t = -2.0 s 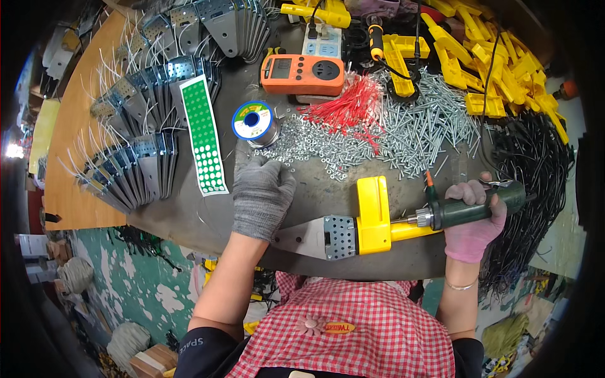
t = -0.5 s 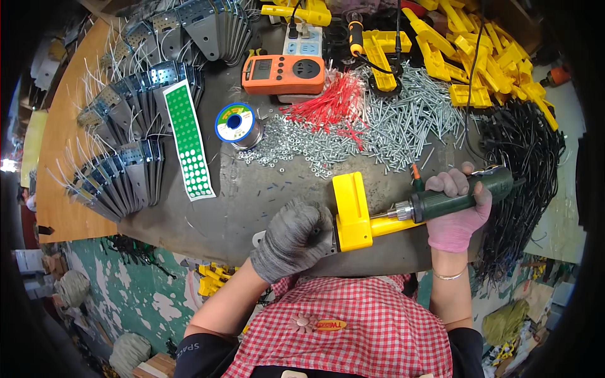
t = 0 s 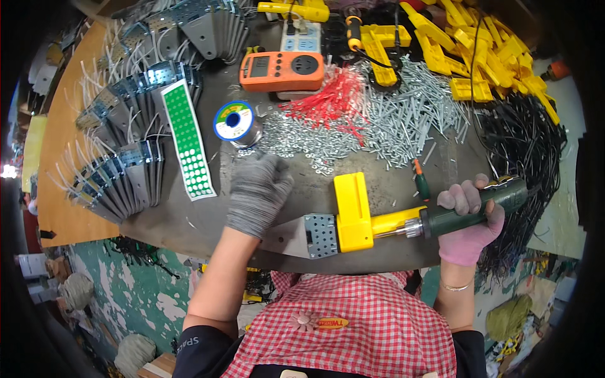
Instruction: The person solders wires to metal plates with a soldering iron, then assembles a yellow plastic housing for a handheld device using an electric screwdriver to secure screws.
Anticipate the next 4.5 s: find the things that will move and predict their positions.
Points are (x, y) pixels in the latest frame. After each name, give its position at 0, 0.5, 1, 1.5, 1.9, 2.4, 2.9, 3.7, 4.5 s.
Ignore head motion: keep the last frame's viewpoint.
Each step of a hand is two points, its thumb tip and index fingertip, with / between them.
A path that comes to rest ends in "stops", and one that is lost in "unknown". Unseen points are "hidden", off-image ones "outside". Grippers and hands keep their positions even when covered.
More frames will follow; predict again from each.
dark green electric screwdriver: (468, 212) (456, 217) (456, 220) (456, 224) (455, 230) (455, 229) (455, 232) (460, 170) (474, 112)
yellow T-shaped housing with metal plate: (354, 231) (354, 231) (354, 231) (345, 232) (344, 233) (343, 231) (341, 234) (332, 232) (342, 218)
left hand: (285, 172)/(278, 167) (285, 219)/(284, 210) (284, 191)/(281, 186) (315, 252)/(318, 240) (313, 251)/(317, 238) (317, 252)/(317, 240) (316, 255)/(314, 244) (308, 256)/(305, 235) (315, 250)/(315, 212)
right hand: (495, 204)/(484, 182) (485, 211)/(472, 187) (481, 214)/(469, 188) (483, 219)/(472, 194) (480, 225)/(470, 200) (480, 224)/(469, 202) (480, 228)/(470, 206) (469, 150)/(458, 143) (539, 169)/(533, 166)

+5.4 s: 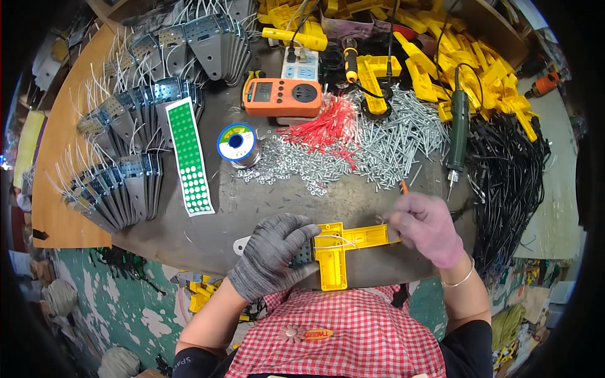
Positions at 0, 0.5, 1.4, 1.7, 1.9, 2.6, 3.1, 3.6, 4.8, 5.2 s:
left hand: (312, 266)/(316, 230) (340, 165)/(337, 156) (346, 174)/(352, 164) (354, 204)/(357, 189) (349, 204)/(349, 190) (348, 213)/(349, 201) (369, 223)/(366, 213) (381, 166)/(377, 156) (355, 214)/(362, 201) (365, 218)/(365, 171)
right hand: (384, 231)/(380, 231) (378, 179)/(377, 181) (382, 185)/(372, 183) (363, 190)/(359, 194) (362, 199)/(361, 207) (367, 212)/(367, 214) (372, 204)/(368, 202) (404, 175)/(401, 182) (372, 206)/(365, 199) (369, 222)/(364, 210)

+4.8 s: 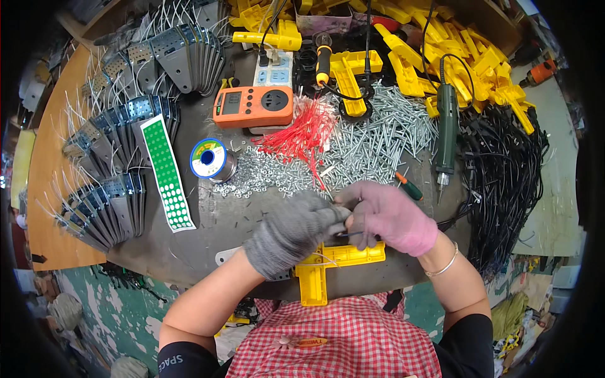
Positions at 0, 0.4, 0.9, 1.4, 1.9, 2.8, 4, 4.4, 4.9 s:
black power cord: (447, 223) (442, 223) (436, 223) (435, 224) (456, 214) (446, 212) hidden (427, 217) (427, 235)
small red wire lead: hidden hidden hidden hidden hidden hidden (350, 210) (338, 218) (330, 245)
left hand: (334, 225)/(341, 212) (344, 231)/(343, 180) (320, 216)/(312, 192) (310, 275)/(299, 262) (303, 261)/(314, 235) (307, 195)/(295, 199) (335, 229)/(333, 215) (320, 220)/(321, 208) (317, 259)/(313, 246)
right hand: (351, 218)/(344, 210) (349, 234)/(344, 221) (334, 233)/(335, 232) (352, 247)/(353, 242) (402, 284)/(399, 279) (498, 292)/(489, 291) (397, 232)/(402, 220) (346, 220)/(343, 217) (338, 250)/(343, 241)

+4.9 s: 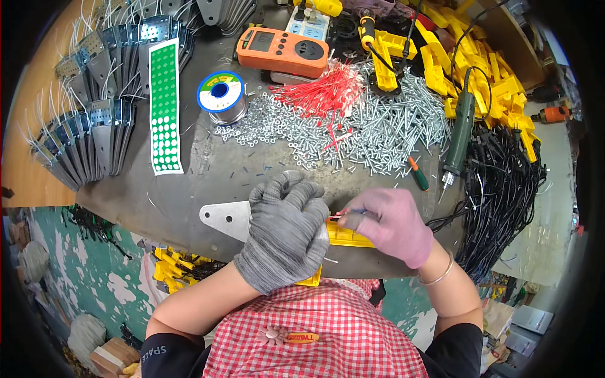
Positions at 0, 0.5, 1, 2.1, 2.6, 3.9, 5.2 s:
black power cord: (440, 223) (446, 213) (439, 212) (438, 214) (436, 213) (444, 211) (444, 208)
small red wire lead: (336, 216) (340, 211) (341, 214) hidden hidden hidden (324, 209)
left hand: (318, 230)/(316, 215) (326, 220)/(330, 206) (325, 223)/(331, 206) (331, 222)/(329, 203) (331, 216)/(325, 212) (324, 214)/(320, 207) (325, 216)/(327, 204)
right hand: (345, 223)/(350, 214) (355, 195)/(355, 195) (353, 215)/(348, 207) (346, 228)/(348, 208) (347, 223)/(342, 204) (348, 217)/(346, 206) (349, 223)/(347, 217)

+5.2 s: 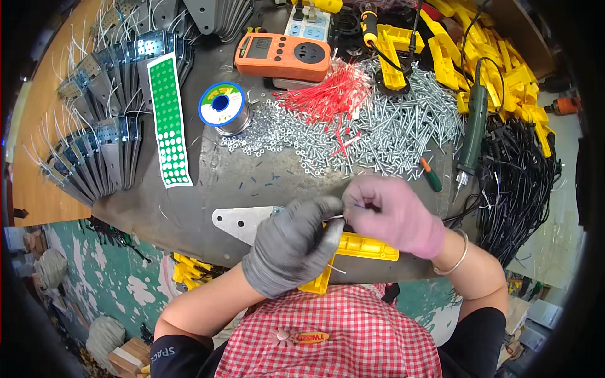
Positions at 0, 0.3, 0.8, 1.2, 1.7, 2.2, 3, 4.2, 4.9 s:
yellow T-shaped housing with metal plate: (323, 244) (325, 243) (328, 237) (328, 237) (332, 235) (335, 237) (330, 233) (329, 231) (337, 235)
black power cord: (457, 217) (459, 220) (464, 218) (469, 212) (458, 227) stops
small red wire lead: (335, 218) (346, 216) (319, 216) (319, 219) (340, 210) (331, 218) (347, 207) stops
left hand: (336, 225)/(338, 213) (336, 223)/(333, 214) (269, 222)/(282, 192) (292, 268)/(316, 256) (318, 267)/(351, 250) (309, 266)/(328, 249) (324, 272)/(348, 257) (311, 270)/(329, 258) (339, 252)/(357, 245)
right hand: (359, 232)/(358, 226) (360, 223)/(356, 210) (361, 206)/(361, 202) (363, 204)/(365, 200) (374, 213)/(369, 204) (377, 242)/(368, 234) (372, 235)/(367, 228) (370, 235)/(364, 230) (375, 254)/(372, 239)

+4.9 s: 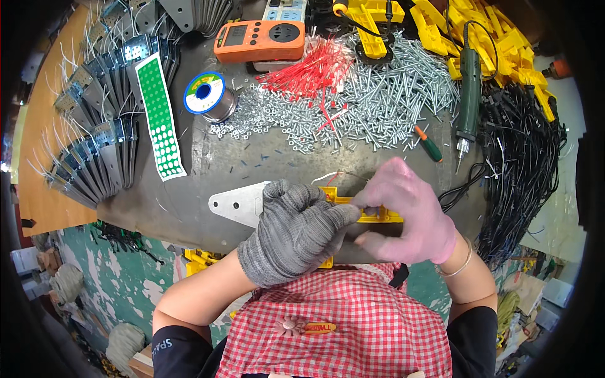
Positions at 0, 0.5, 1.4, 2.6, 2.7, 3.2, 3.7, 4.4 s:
left hand: (335, 231)/(350, 220) (340, 231)/(342, 214) (336, 239)/(336, 225) (337, 226)/(331, 217) (337, 227)/(332, 219) (336, 228)/(335, 226) (332, 240)/(335, 226) (333, 233)/(328, 223)
right hand: (371, 229)/(364, 211) (353, 230)/(362, 221) (364, 232)/(361, 221) (364, 225)/(361, 221) (364, 226)/(361, 222) (359, 239)/(354, 221) (355, 231)/(353, 219) (360, 222)/(361, 215)

